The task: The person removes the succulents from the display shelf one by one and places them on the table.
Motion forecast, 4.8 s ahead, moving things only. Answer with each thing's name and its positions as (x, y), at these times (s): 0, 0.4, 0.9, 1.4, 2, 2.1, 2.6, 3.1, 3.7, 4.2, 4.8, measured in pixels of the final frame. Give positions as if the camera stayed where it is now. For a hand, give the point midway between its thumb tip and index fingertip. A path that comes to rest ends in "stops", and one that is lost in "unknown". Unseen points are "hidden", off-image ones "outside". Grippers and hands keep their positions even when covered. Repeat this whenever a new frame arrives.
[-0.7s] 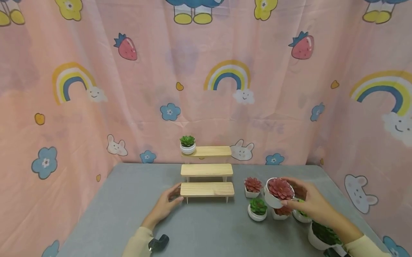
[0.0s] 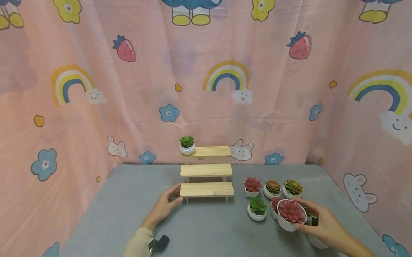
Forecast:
red succulent in round white pot: (291, 215) (295, 222) (292, 226) (287, 229) (288, 232) (287, 231) (295, 233) (285, 230) stops
right hand: (296, 208) (300, 215) (295, 220) (289, 225) (291, 227) (291, 227) (300, 228) (284, 200) (240, 170) (214, 152) (196, 142)

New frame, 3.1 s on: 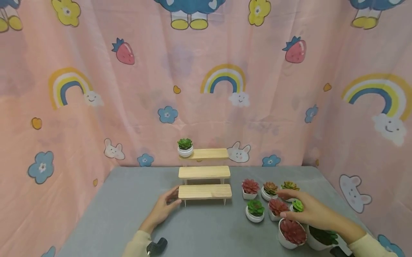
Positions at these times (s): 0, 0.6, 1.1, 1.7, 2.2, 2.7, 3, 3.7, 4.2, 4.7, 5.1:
green succulent in ribbed white pot: (185, 148) (185, 148) (185, 148) (185, 147) (185, 147) (188, 147) (192, 147) (207, 148) (216, 149) (223, 152) (227, 155)
right hand: (281, 201) (238, 172) (212, 154) (194, 144) (190, 145) (192, 148) (196, 148) (210, 148) (220, 149) (227, 153) (230, 156)

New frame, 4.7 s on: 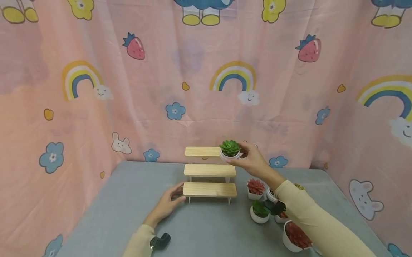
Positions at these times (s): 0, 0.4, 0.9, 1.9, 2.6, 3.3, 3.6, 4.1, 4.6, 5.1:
green succulent in ribbed white pot: (230, 151) (233, 154) (236, 158) (246, 172) (257, 188) (265, 209) (270, 214) (273, 219) (272, 224) (271, 227)
right hand: (233, 151) (237, 155) (240, 159) (249, 172) (259, 185) (268, 205) (271, 210) (272, 216) (272, 222) (271, 226)

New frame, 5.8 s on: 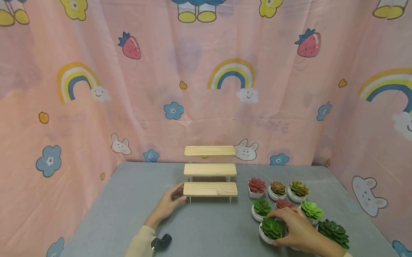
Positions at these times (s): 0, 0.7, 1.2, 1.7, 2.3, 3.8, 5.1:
right hand: (272, 230) (271, 233) (271, 229) (273, 222) (271, 211) (243, 189) (230, 175)

